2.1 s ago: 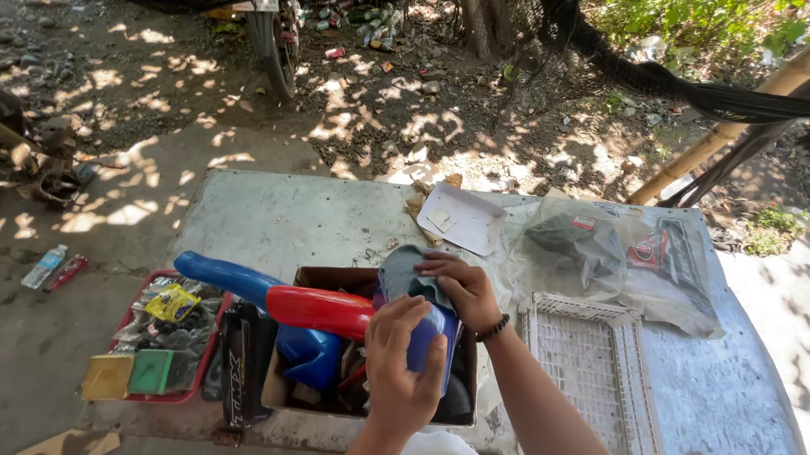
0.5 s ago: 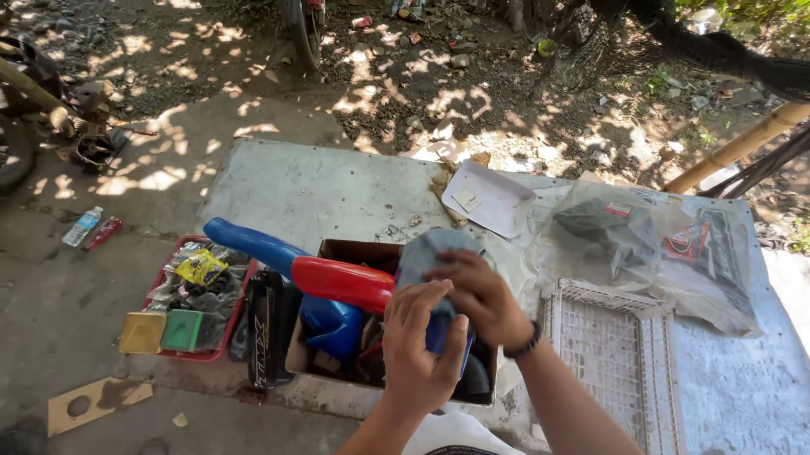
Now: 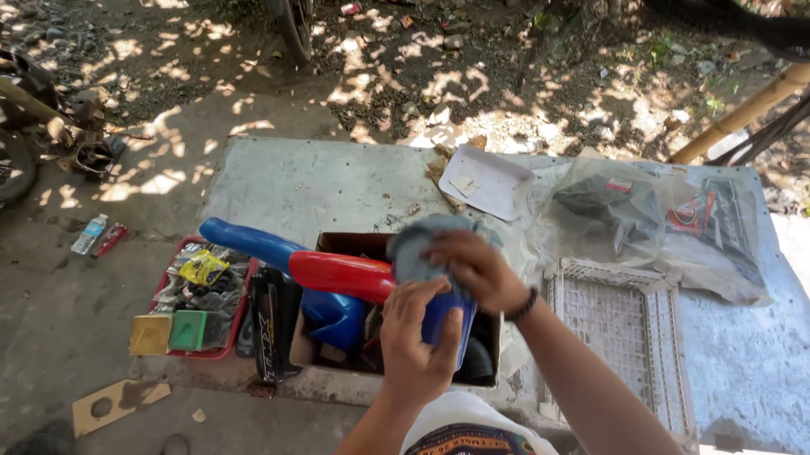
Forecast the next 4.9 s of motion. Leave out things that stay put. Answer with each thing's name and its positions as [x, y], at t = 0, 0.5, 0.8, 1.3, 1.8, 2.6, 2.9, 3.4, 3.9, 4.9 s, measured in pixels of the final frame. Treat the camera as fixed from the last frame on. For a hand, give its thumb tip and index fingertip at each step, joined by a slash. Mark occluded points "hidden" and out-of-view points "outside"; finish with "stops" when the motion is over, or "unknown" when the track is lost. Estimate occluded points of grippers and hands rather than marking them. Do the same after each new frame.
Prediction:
left hand: [456, 316]/[445, 283] [447, 309]/[434, 276] [452, 308]/[441, 275] [437, 307]/[424, 275] [441, 315]/[429, 282] [444, 320]/[435, 290] [443, 321]/[434, 292] [433, 318]/[423, 288] [438, 319]/[431, 290] [437, 312]/[426, 281]
right hand: [452, 266]/[435, 261] [455, 266]/[440, 253] [453, 257]/[437, 253] [446, 293]/[424, 286] [446, 290]/[427, 282] [445, 278]/[429, 271] [443, 285]/[427, 282] [436, 302]/[426, 295] [450, 251]/[436, 255] [443, 259]/[454, 269]

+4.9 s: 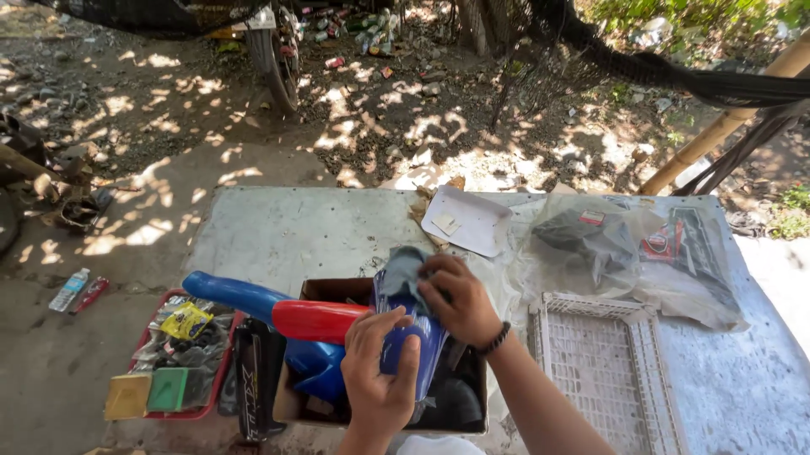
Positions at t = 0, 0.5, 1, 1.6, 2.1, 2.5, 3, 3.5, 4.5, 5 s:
gray-blue cloth: [406, 276] [404, 282] [408, 285] [408, 285] [403, 285] [406, 286] [402, 284] [398, 292] [397, 287] [404, 294]
dark blue glossy plastic fairing: [414, 335] [413, 340] [412, 346] [411, 346] [415, 343] [409, 351] [411, 343] [402, 354] [409, 344] [406, 357]
left hand: [415, 343]/[403, 313] [415, 346]/[405, 317] [416, 350]/[406, 321] [416, 348]/[406, 317] [425, 346]/[417, 315] [421, 353]/[410, 325] [412, 354]/[401, 326] [411, 359]/[403, 330] [415, 354]/[405, 329] [418, 357]/[409, 327]
right hand: [421, 289]/[433, 298] [421, 304]/[418, 302] [412, 326]/[415, 327] [420, 315]/[422, 319] [418, 300]/[421, 305] [409, 336]/[411, 340] [421, 293]/[423, 298] [409, 331]/[409, 338] [421, 289]/[415, 291] [414, 342]/[422, 350]

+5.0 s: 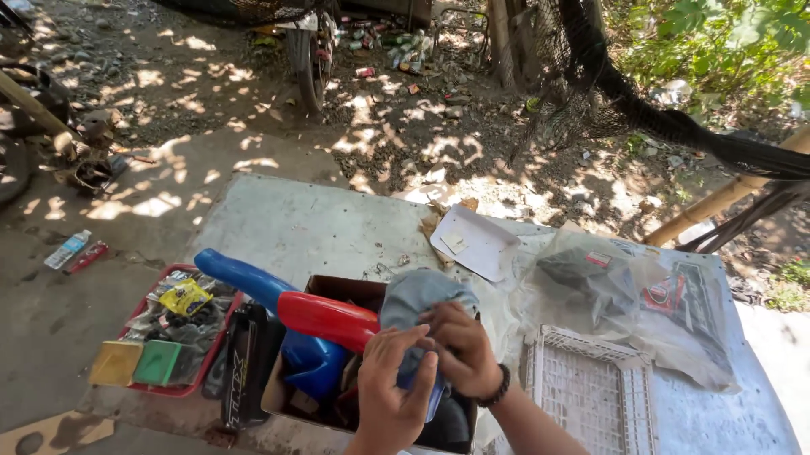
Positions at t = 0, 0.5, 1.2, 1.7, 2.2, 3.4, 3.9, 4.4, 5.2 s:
dark blue glossy plastic fairing: [421, 359] [428, 347] [425, 351] [429, 343] [420, 354] [426, 355] [431, 349] [426, 355] [425, 353]
right hand: [425, 347]/[432, 356] [440, 299]/[436, 300] [429, 321]/[427, 319] [443, 295]/[439, 292] [425, 340]/[435, 349] [428, 328]/[430, 334] [443, 305]/[439, 303] [424, 339]/[428, 343] [424, 335]/[424, 336]

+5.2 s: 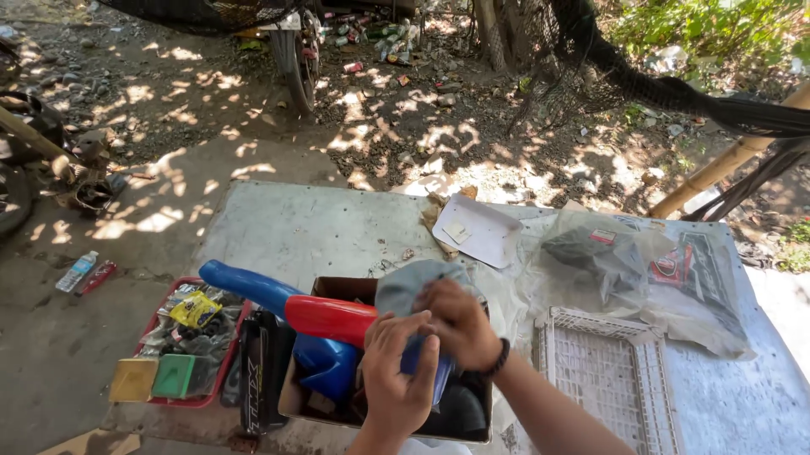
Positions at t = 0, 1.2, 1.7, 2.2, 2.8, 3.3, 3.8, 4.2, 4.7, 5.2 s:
right hand: [422, 327]/[423, 328] [433, 285]/[434, 290] [430, 321]/[431, 325] [419, 310]/[435, 318] [424, 300]/[430, 309] [433, 287]/[432, 293] [421, 337]/[427, 343] [435, 307]/[454, 316] [421, 337]/[427, 341] [429, 282]/[423, 280]

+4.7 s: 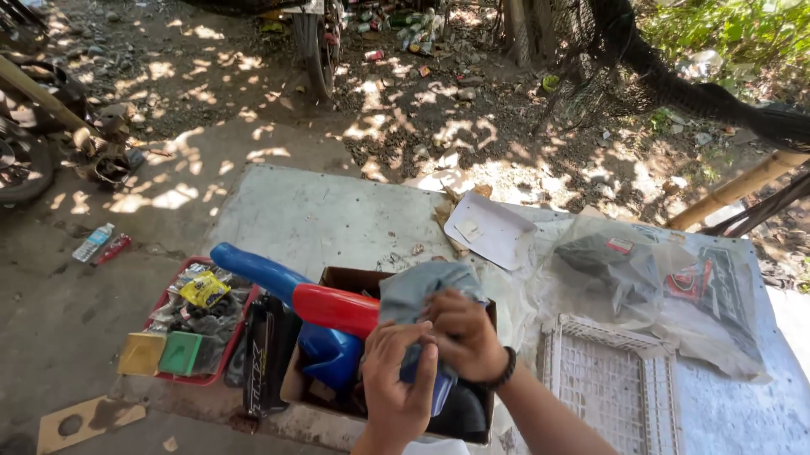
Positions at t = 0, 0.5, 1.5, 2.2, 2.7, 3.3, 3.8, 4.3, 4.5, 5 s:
dark blue glossy plastic fairing: [427, 350] [437, 337] [443, 342] [438, 342] [433, 346] [431, 349] [430, 344] [434, 340] [432, 347] [440, 341]
left hand: [434, 351]/[432, 330] [441, 346]/[439, 325] [448, 344]/[447, 323] [445, 344]/[445, 322] [436, 342]/[433, 321] [437, 345]/[436, 322] [434, 337]/[432, 316] [440, 340]/[440, 318] [433, 332]/[429, 310] [458, 345]/[456, 324]
right hand: [426, 339]/[432, 343] [436, 282]/[430, 280] [444, 288]/[439, 288] [438, 300]/[444, 303] [443, 305]/[446, 312] [434, 339]/[439, 346] [431, 309]/[434, 314] [451, 292]/[445, 282] [433, 351]/[440, 361] [451, 294]/[450, 300]

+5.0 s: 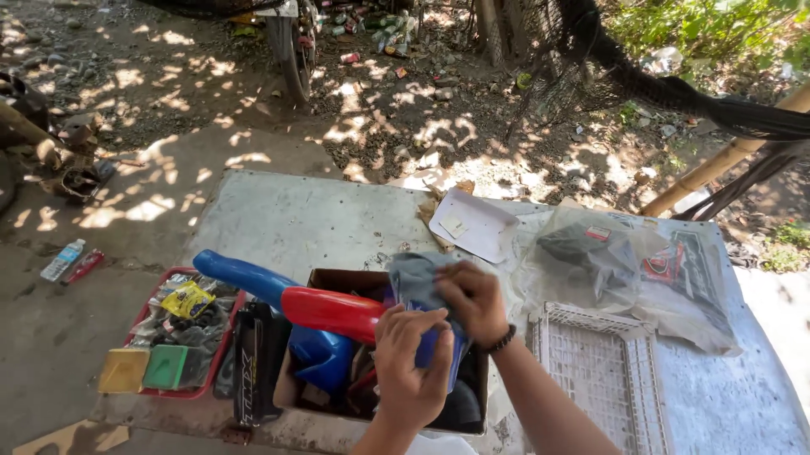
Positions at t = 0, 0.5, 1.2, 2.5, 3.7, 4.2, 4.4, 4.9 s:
gray-blue cloth: [420, 279] [426, 281] [438, 274] [449, 281] [455, 274] [466, 272] [458, 292] [454, 295]
dark blue glossy plastic fairing: [432, 332] [427, 337] [440, 332] [444, 334] [457, 323] [464, 322] [458, 333] [453, 343]
left hand: [448, 336]/[446, 315] [436, 335]/[432, 312] [439, 328]/[438, 308] [426, 327]/[418, 305] [432, 341]/[437, 329] [429, 345]/[436, 331] [437, 346]/[442, 334] [442, 343]/[438, 326]
right hand: [441, 289]/[440, 295] [437, 328]/[440, 333] [462, 285]/[455, 283] [470, 312]/[447, 294] [485, 293]/[468, 272] [486, 294]/[475, 278] [470, 330]/[458, 307] [475, 341]/[446, 309]

